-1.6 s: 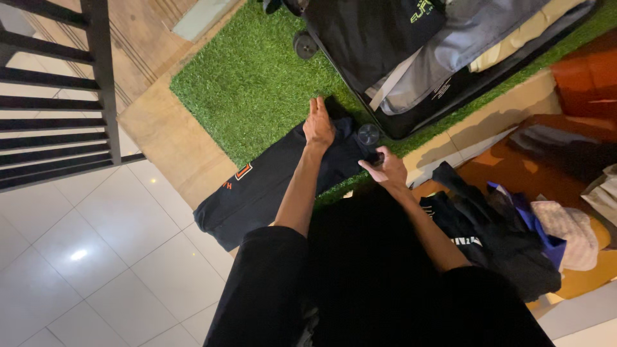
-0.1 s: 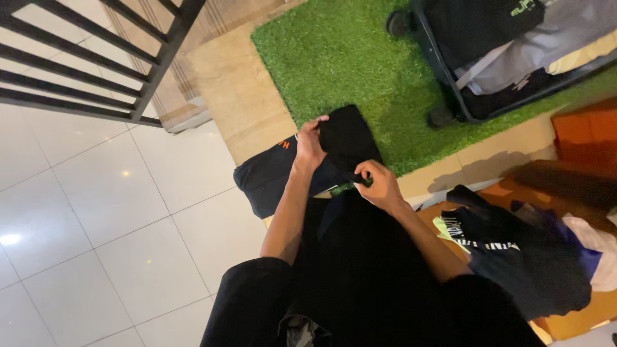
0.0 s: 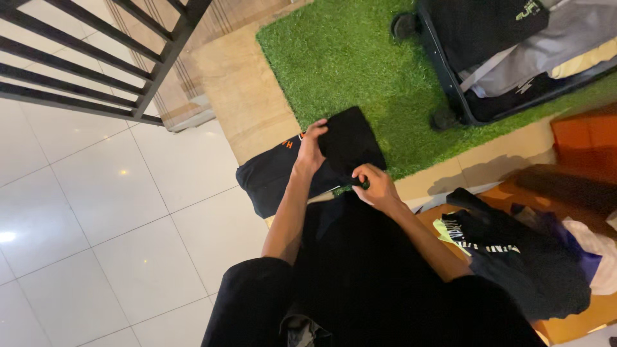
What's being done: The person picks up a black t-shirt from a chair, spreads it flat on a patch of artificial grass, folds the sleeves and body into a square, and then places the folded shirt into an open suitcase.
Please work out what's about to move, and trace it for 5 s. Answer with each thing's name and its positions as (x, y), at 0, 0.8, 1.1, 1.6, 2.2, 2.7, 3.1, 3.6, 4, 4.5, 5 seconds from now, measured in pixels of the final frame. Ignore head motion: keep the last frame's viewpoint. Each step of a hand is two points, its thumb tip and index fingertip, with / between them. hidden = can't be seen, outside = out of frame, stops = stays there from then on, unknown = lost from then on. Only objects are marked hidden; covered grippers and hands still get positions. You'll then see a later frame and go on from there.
black Harley-Davidson t-shirt: (313, 162) (300, 170) (297, 174) (296, 173) (295, 171) (298, 162) (302, 160) (324, 160) (316, 160) (314, 146) (321, 135)
left hand: (324, 131)/(325, 121) (348, 166)/(335, 139) (347, 171)/(334, 144) (345, 169)/(330, 142) (341, 167)/(323, 150) (292, 201)/(283, 203) (270, 198)/(272, 207) (290, 188)/(294, 196) (287, 196)/(287, 200) (307, 186)/(290, 184) (363, 156)/(353, 145)
right hand: (355, 186)/(356, 176) (345, 155)/(347, 131) (343, 159)/(343, 134) (339, 159)/(338, 133) (349, 151)/(337, 132) (303, 123)/(297, 117) (271, 146)/(265, 138) (274, 154)/(274, 144) (268, 153)/(266, 149) (287, 120)/(278, 120) (339, 92)/(335, 89)

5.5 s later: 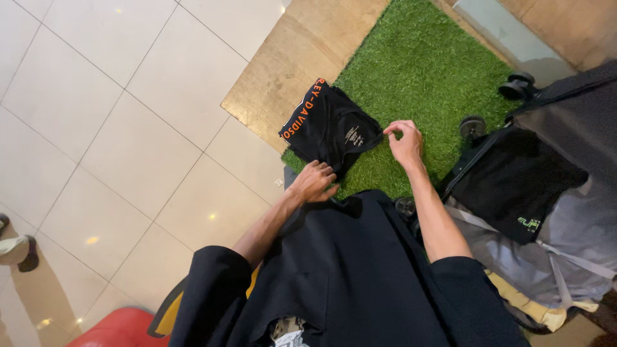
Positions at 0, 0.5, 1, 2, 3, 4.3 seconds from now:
black Harley-Davidson t-shirt: (331, 128) (333, 119) (342, 133) (384, 153) (378, 163) (372, 159)
left hand: (336, 187)/(329, 182) (339, 123)/(352, 102) (353, 128)/(369, 100) (363, 140)/(361, 128) (367, 140)/(364, 117) (372, 127)/(372, 109)
right hand: (390, 134)/(388, 131) (366, 139)/(358, 149) (340, 161)/(345, 171) (427, 151)/(437, 156) (396, 182)/(416, 181) (401, 155)/(427, 153)

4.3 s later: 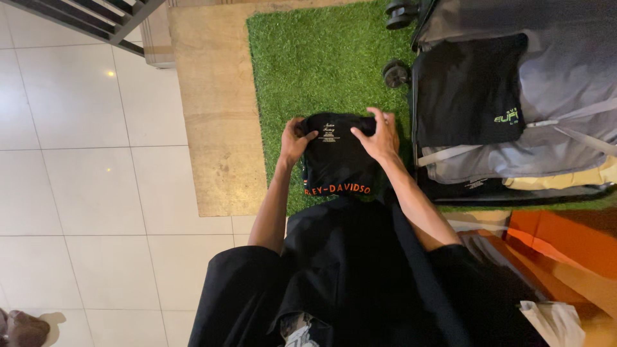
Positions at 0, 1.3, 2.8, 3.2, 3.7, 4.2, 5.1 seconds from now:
left hand: (316, 134)/(304, 122) (308, 129)/(302, 128) (314, 181)/(310, 162) (318, 169)/(317, 168) (321, 169)/(306, 150) (324, 186)/(320, 164) (317, 163)/(312, 151)
right hand: (353, 132)/(369, 111) (367, 126)/(370, 115) (341, 189)/(352, 157) (341, 191)/(353, 158) (342, 189)/(355, 157) (343, 191)/(344, 161) (351, 149)/(370, 137)

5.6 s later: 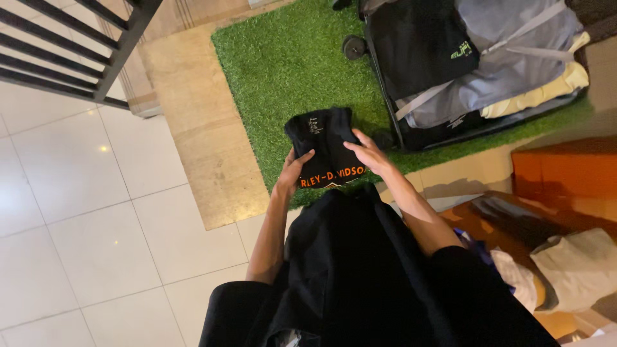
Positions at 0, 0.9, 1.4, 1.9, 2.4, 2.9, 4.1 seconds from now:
black Harley-Davidson t-shirt: (326, 148) (387, 119) (442, 104) (448, 102) (445, 99) (452, 96) (467, 84)
left hand: (313, 151)/(309, 140) (356, 139)/(346, 114) (409, 121)/(398, 109) (407, 119)/(395, 110) (413, 112)/(399, 101) (419, 126)/(396, 100) (440, 111)/(423, 79)
right hand: (344, 142)/(347, 128) (417, 117)/(415, 103) (462, 105)/(462, 95) (457, 106)/(459, 95) (457, 96)/(462, 88) (465, 92)/(474, 87) (439, 103)/(456, 71)

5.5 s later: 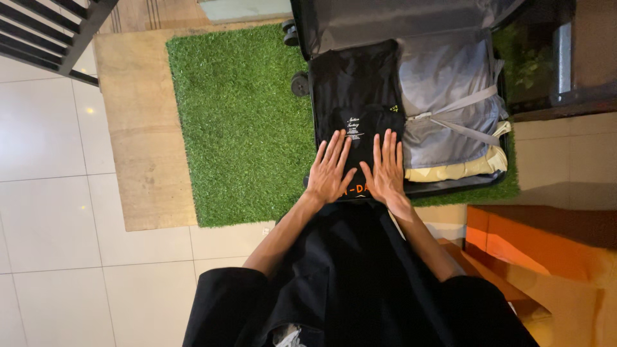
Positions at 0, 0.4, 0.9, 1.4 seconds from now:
left hand: (356, 170)/(347, 137) (354, 164)/(345, 130) (353, 163)/(344, 131) (345, 160)/(341, 128)

